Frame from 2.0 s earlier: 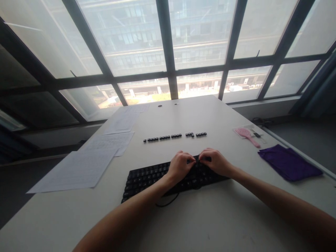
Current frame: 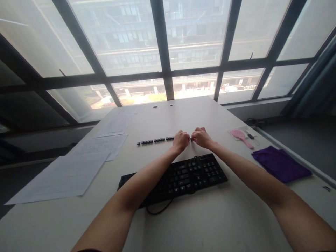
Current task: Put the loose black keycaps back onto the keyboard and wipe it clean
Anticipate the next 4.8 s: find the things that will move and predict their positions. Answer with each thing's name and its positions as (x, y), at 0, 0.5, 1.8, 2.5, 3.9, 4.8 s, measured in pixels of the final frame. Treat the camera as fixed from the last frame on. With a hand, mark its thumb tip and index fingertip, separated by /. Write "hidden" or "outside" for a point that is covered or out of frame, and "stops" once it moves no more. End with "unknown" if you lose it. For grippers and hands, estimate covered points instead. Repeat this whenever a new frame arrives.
black keycap: (188, 140) (197, 155) (199, 162) hidden hidden hidden
black keycap: (192, 139) (202, 150) (202, 161) hidden hidden hidden
black keycap: (195, 137) (195, 137) (195, 137) (195, 137) (206, 158) (207, 158)
black keycap: (198, 136) (198, 136) (198, 136) (198, 136) (211, 156) (210, 157)
left hand: (188, 139)/(190, 142) (197, 154)/(199, 154) (198, 163)/(200, 166) (195, 139)/(196, 138) (206, 159)/(207, 159) (209, 163)/(208, 168)
right hand: (193, 138)/(193, 142) (204, 149)/(203, 151) (206, 160)/(203, 164) (205, 137)/(202, 138) (212, 158)/(210, 158) (212, 161)/(214, 164)

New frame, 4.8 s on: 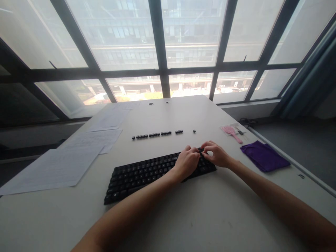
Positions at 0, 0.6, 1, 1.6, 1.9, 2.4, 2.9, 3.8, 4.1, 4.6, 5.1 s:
black keycap: (194, 132) (194, 132) (203, 147) (204, 150) (203, 150) (205, 151) hidden hidden hidden hidden hidden
black keycap: (133, 139) (133, 139) (133, 139) (133, 139) (133, 139) (133, 139) (133, 139) (131, 141) (118, 157) (114, 172) (113, 173)
black keycap: (138, 137) (138, 137) (138, 137) (138, 137) (138, 137) (138, 137) (138, 137) (133, 139) (128, 157) (127, 168) (128, 169)
left hand: (200, 156)/(200, 161) (184, 156)/(187, 158) (132, 167)/(135, 166) (120, 174)/(123, 172) (120, 175)/(123, 173) (119, 174)/(122, 172) (116, 162)/(117, 159) (133, 142)/(135, 141) (119, 157)/(122, 155) (116, 173)/(119, 170) (116, 174)/(119, 173)
right hand: (204, 154)/(205, 157) (195, 132)/(193, 134) (205, 148)/(204, 148) (208, 151)/(206, 154) (208, 150)/(204, 156) (212, 152)/(205, 155) (196, 137)/(192, 138) (135, 139)/(134, 141) (129, 157)/(128, 159) (131, 167)/(127, 170) (131, 168)/(128, 170)

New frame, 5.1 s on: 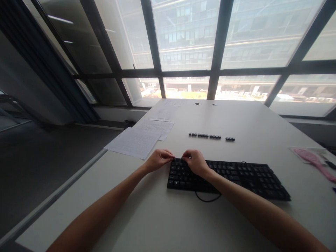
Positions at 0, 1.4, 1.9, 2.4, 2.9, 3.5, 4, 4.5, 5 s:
black keycap: (190, 134) (190, 134) (190, 134) (189, 133) (186, 155) (186, 159) (186, 159) (187, 160) hidden
black keycap: (193, 134) (193, 134) (193, 134) (192, 134) (190, 155) (189, 159) (188, 160) (189, 160) hidden
left hand: (175, 159)/(176, 159) (172, 160)/(176, 161) (180, 139)/(181, 137) (190, 135)/(192, 134) (187, 156)/(187, 155) (187, 160)/(188, 161) (187, 160)/(187, 163) (187, 166)/(190, 163) (181, 153)/(184, 152)
right hand: (184, 158)/(182, 159) (188, 163)/(181, 164) (197, 137)/(194, 136) (193, 133)/(191, 136) (191, 156)/(189, 156) (191, 160)/(188, 163) (189, 162)/(189, 164) (190, 164)/(189, 165) (196, 157)/(193, 157)

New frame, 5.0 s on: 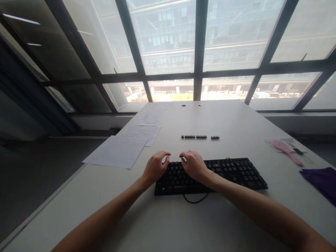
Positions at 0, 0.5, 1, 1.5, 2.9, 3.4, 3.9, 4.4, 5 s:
black keycap: (183, 137) (183, 137) (178, 140) (181, 163) (182, 163) hidden hidden hidden hidden
black keycap: (186, 137) (186, 137) (185, 138) (186, 162) (188, 163) hidden hidden hidden hidden
black keycap: (188, 137) (188, 137) (188, 137) (188, 137) (188, 137) (188, 137) (185, 144) (192, 161) (191, 161)
black keycap: (191, 137) (191, 137) (191, 137) (191, 137) (191, 137) (191, 137) (191, 143) (195, 161) (194, 161)
left hand: (168, 157)/(171, 156) (181, 138)/(182, 134) (179, 140)/(179, 139) (182, 164)/(182, 163) (177, 166)/(184, 168) (188, 138)/(189, 135) (186, 143)/(186, 143) (192, 161)/(192, 161) (191, 161)/(192, 161)
right hand: (184, 160)/(180, 160) (188, 136)/(187, 135) (185, 138)/(184, 138) (188, 161)/(185, 162) (190, 166)/(188, 168) (193, 137)/(192, 136) (192, 142)/(191, 142) (196, 162)/(193, 162) (196, 162)/(194, 163)

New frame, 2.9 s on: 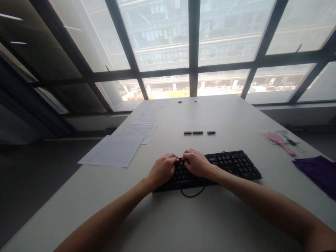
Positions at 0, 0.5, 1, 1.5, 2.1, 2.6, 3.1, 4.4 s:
black keycap: (185, 133) (185, 133) (181, 140) (188, 157) (188, 157) (188, 157) hidden hidden
black keycap: (187, 133) (187, 133) (188, 139) (191, 157) (191, 157) (191, 157) hidden hidden
black keycap: (191, 133) (191, 133) (191, 133) (191, 133) (191, 133) (191, 133) (191, 133) (195, 155)
black keycap: (194, 132) (194, 132) (194, 132) (194, 132) (194, 132) (194, 132) (194, 132) (200, 155)
left hand: (174, 163)/(180, 164) (184, 134)/(185, 131) (182, 140)/(183, 139) (188, 157)/(189, 156) (187, 157)/(189, 157) (188, 159)/(190, 160) (187, 143)/(188, 143) (195, 156)/(196, 156)
right hand: (186, 162)/(184, 164) (190, 133)/(188, 132) (188, 138)/(187, 139) (192, 157)/(190, 158) (192, 157)/(190, 159) (191, 159)/(191, 162) (196, 144)/(193, 145) (200, 154)/(199, 155)

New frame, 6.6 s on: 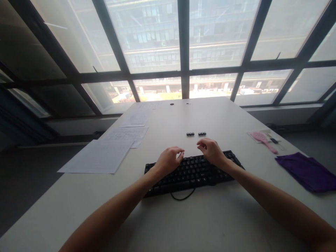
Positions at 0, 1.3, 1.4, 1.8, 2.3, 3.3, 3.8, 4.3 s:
black keycap: (188, 134) (195, 155) (195, 155) (195, 156) (195, 156) (196, 158) (196, 159) hidden
black keycap: (191, 134) (198, 154) (198, 154) (198, 155) (198, 155) (199, 157) (199, 158) hidden
left hand: (184, 153)/(187, 151) (194, 156)/(196, 156) (195, 156)/(196, 156) (194, 157)/(197, 158) (196, 157)/(199, 160) (198, 160)/(199, 162) (198, 162)/(198, 164) (191, 135)/(192, 131)
right hand: (199, 146)/(197, 147) (200, 153)/(198, 155) (200, 154)/(198, 156) (201, 154)/(198, 157) (201, 157)/(199, 159) (199, 158)/(199, 163) (199, 158)/(198, 162) (202, 136)/(199, 135)

